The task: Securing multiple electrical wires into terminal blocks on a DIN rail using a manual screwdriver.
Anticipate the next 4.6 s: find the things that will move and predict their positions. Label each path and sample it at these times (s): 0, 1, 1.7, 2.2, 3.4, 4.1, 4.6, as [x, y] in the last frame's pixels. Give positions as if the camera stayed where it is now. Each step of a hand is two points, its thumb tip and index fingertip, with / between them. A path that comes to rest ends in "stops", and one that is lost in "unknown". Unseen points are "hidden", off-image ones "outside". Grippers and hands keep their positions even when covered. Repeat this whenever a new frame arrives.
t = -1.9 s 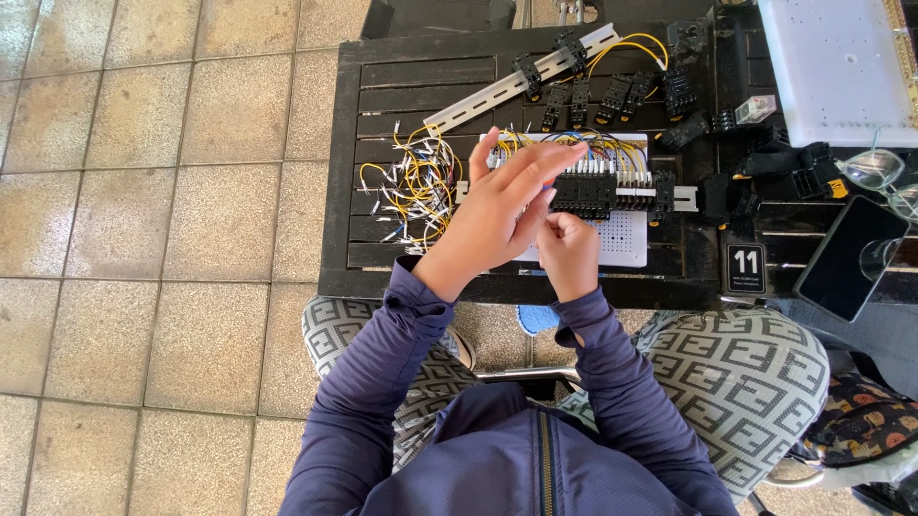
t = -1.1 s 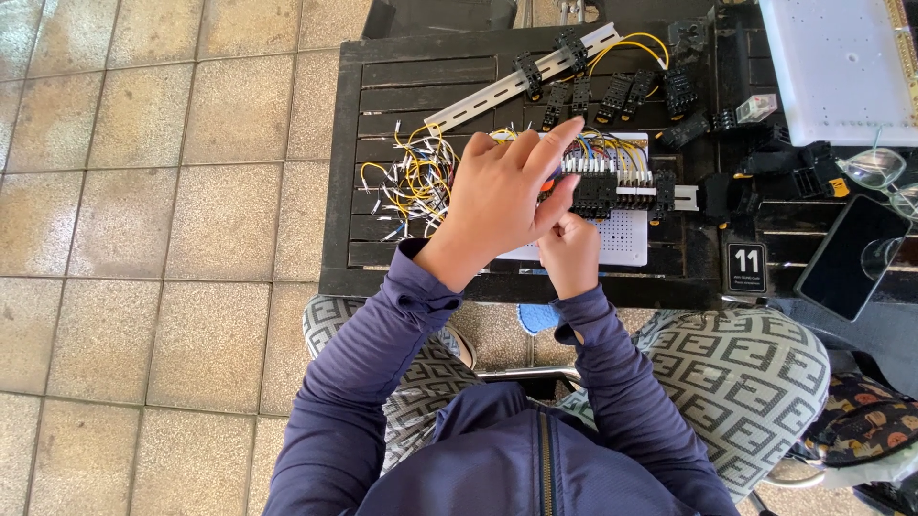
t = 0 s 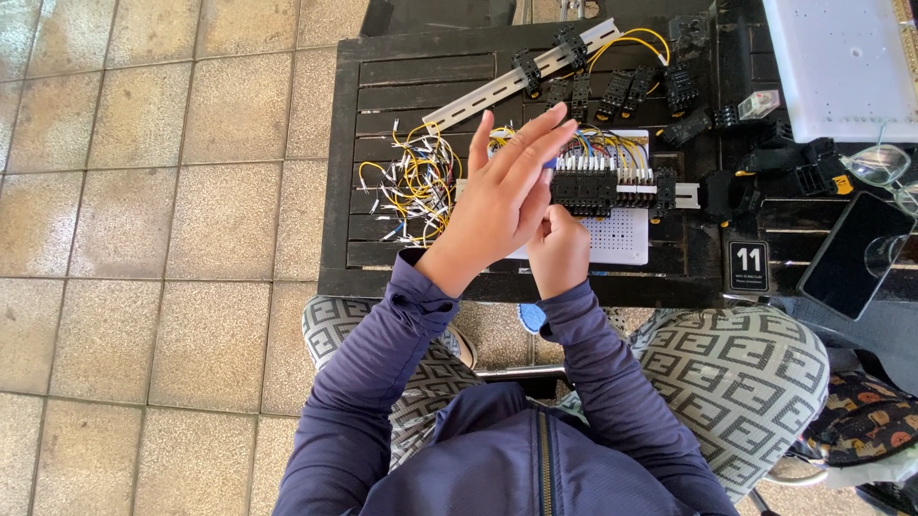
blue and orange screwdriver: [549, 169] [558, 167] [547, 175] [559, 178] [420, 174] [450, 233] [407, 228]
left hand: [543, 167]/[574, 125] [555, 161]/[582, 123] [556, 172]/[581, 133] [556, 170]/[597, 147] [436, 166]/[410, 122] [462, 239]/[456, 209] [418, 228]/[408, 186]
right hand: [544, 216]/[543, 231] [543, 216]/[543, 231] [539, 213]/[538, 219] [540, 213]/[541, 223] [591, 218]/[644, 200] [580, 230]/[633, 203] [461, 284]/[470, 274]

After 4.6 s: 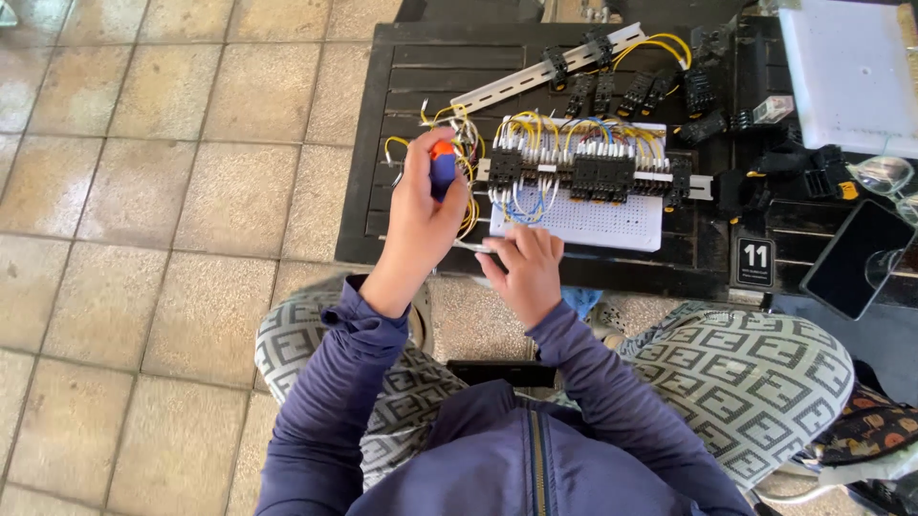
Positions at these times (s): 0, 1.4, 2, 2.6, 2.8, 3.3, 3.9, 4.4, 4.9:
blue and orange screwdriver: [442, 178] [483, 187] [478, 194] [481, 187] [482, 187] [487, 196] [492, 209] [475, 185] [479, 173]
white jumper wire: [470, 247] [529, 227] [528, 227] [531, 230] [531, 230] [523, 238] [508, 273] [492, 268] [476, 234]
left hand: [452, 179]/[448, 136] [504, 201]/[497, 185] [509, 193]/[498, 194] [508, 188]/[508, 193] [507, 187]/[507, 193] [502, 199]/[497, 198] [524, 212]/[523, 201] [505, 185]/[494, 185] [489, 180]/[494, 147]
right hand: [478, 255]/[488, 245] [569, 210]/[577, 195] [567, 208]/[572, 194] [565, 210]/[570, 195] [565, 211]/[570, 195] [558, 215]/[563, 202] [535, 228]/[544, 211] [515, 214]/[512, 215] [507, 199]/[513, 207]

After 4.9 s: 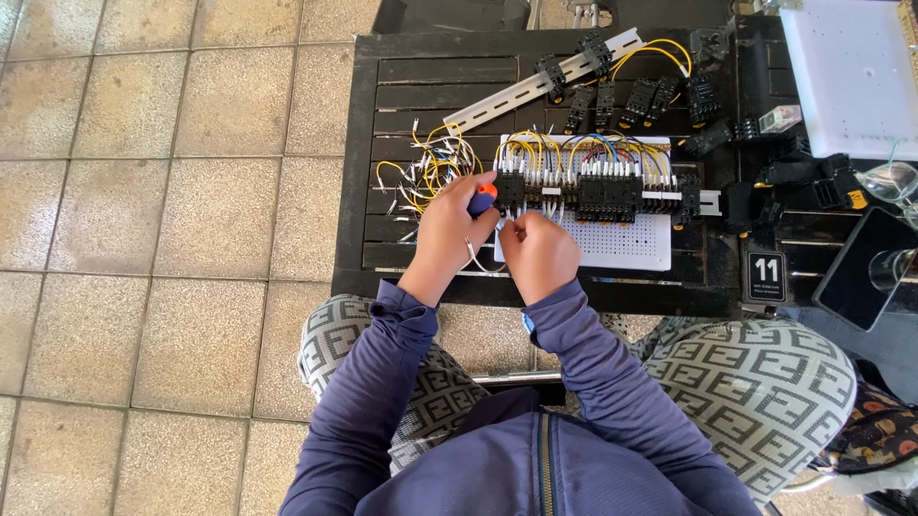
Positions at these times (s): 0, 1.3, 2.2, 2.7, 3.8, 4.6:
blue and orange screwdriver: [480, 204] [489, 213] [484, 190] [500, 152] [514, 185] [508, 173]
left hand: [491, 210]/[495, 175] [496, 224]/[502, 191] [496, 199]/[491, 159] [508, 156]/[502, 107] [539, 181]/[540, 149] [533, 167]/[535, 116]

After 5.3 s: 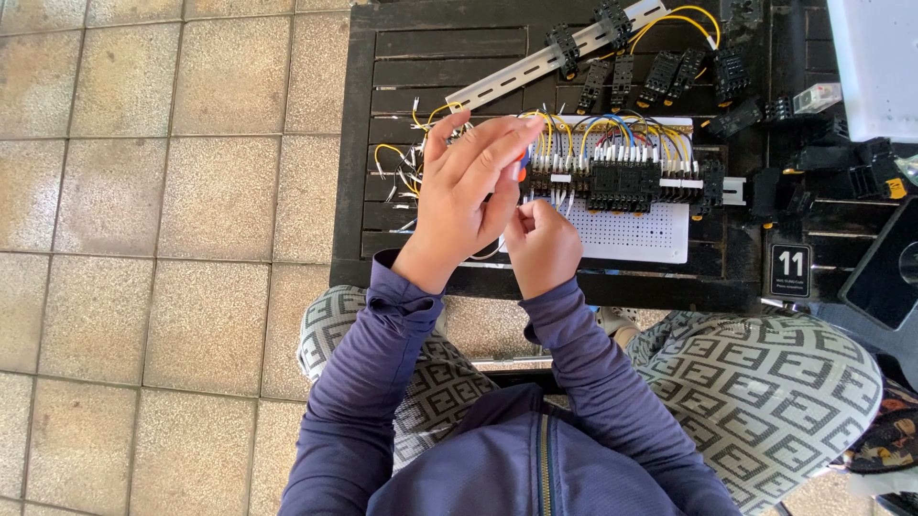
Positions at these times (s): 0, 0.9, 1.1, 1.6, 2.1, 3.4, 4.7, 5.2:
blue and orange screwdriver: [519, 169] [517, 169] [521, 168] [515, 162] [522, 155] [521, 158] [534, 165] [539, 170]
white jumper wire: [483, 257] [484, 257] [485, 256] [484, 256] [483, 257] [517, 240] [539, 244] [539, 244]
left hand: [514, 160]/[541, 125] [538, 164]/[542, 125] [513, 159]/[539, 121] [538, 161]/[546, 141] [526, 149]/[542, 124] [530, 157]/[538, 107] [545, 166]/[561, 126] [551, 172]/[568, 135]
right hand: [517, 212]/[521, 222] [515, 210]/[521, 225] [516, 213]/[521, 222] [514, 215]/[520, 226] [512, 214]/[519, 227] [540, 245]/[540, 244] [583, 211]/[581, 219] [578, 211]/[581, 223]

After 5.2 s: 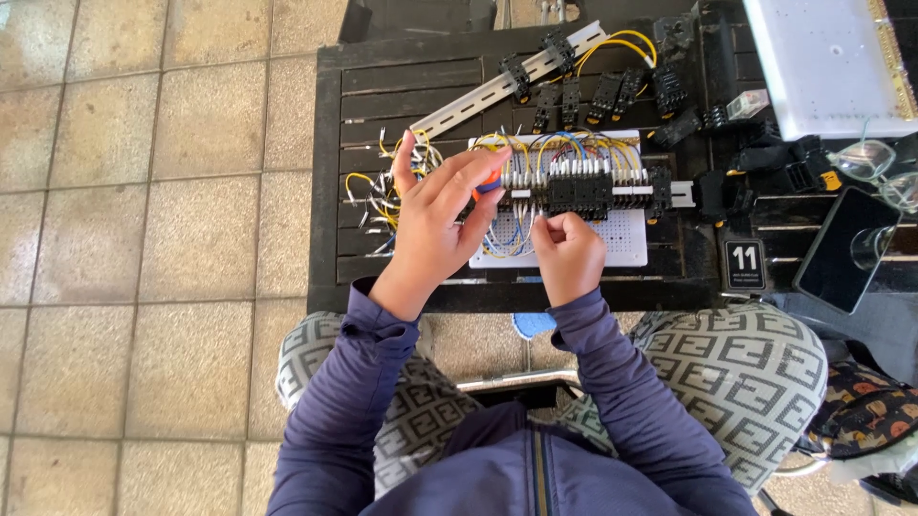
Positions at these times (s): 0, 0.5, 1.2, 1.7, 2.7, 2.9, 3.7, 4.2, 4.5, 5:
blue and orange screwdriver: [486, 185] [490, 187] [492, 188] [493, 188] [497, 192] [496, 184] [539, 169] [551, 174] [544, 169] [559, 163]
left hand: [498, 186]/[507, 151] [503, 188]/[513, 152] [505, 188]/[514, 153] [506, 191]/[514, 153] [508, 193]/[518, 159] [507, 184]/[517, 147] [552, 176]/[552, 137] [562, 181]/[566, 145] [560, 169]/[567, 136] [556, 165]/[583, 128]

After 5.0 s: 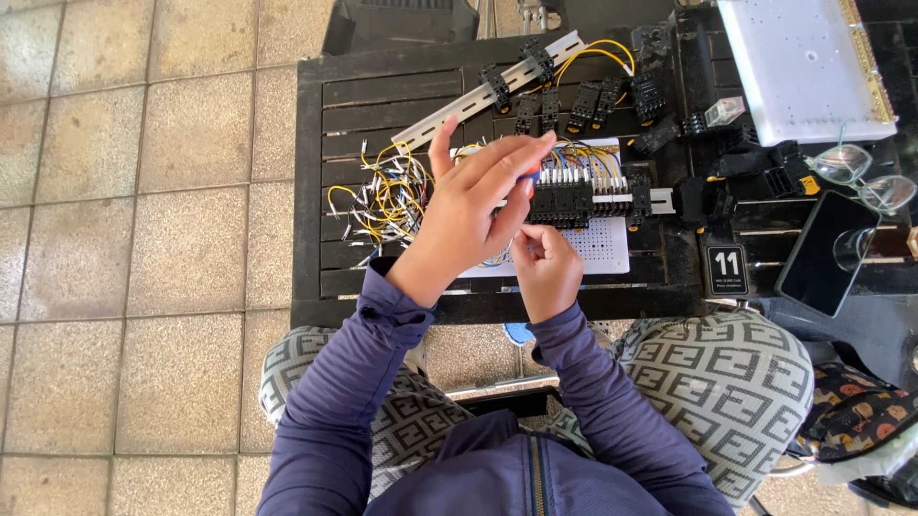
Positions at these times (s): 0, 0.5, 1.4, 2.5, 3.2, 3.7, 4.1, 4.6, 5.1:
blue and orange screwdriver: [529, 175] [528, 182] [526, 184] [526, 184] [78, 142] [34, 152] [67, 143] [105, 139] [189, 128]
yellow jumper wire: hidden hidden hidden hidden hidden [396, 234] [466, 227] [451, 253] [446, 251]
left hand: [527, 177]/[550, 141] [531, 187]/[545, 158] [529, 181]/[543, 143] [531, 189]/[547, 150] outside outside outside [33, 165]/outside [152, 139]/[32, 118]
right hand: [523, 236]/[523, 229] [522, 235]/[522, 228] [523, 234]/[523, 230] [524, 234]/[523, 230] [398, 260]/[403, 263] [393, 207]/[386, 214] [466, 235]/[463, 232] [448, 253]/[453, 260] [450, 252]/[453, 265]

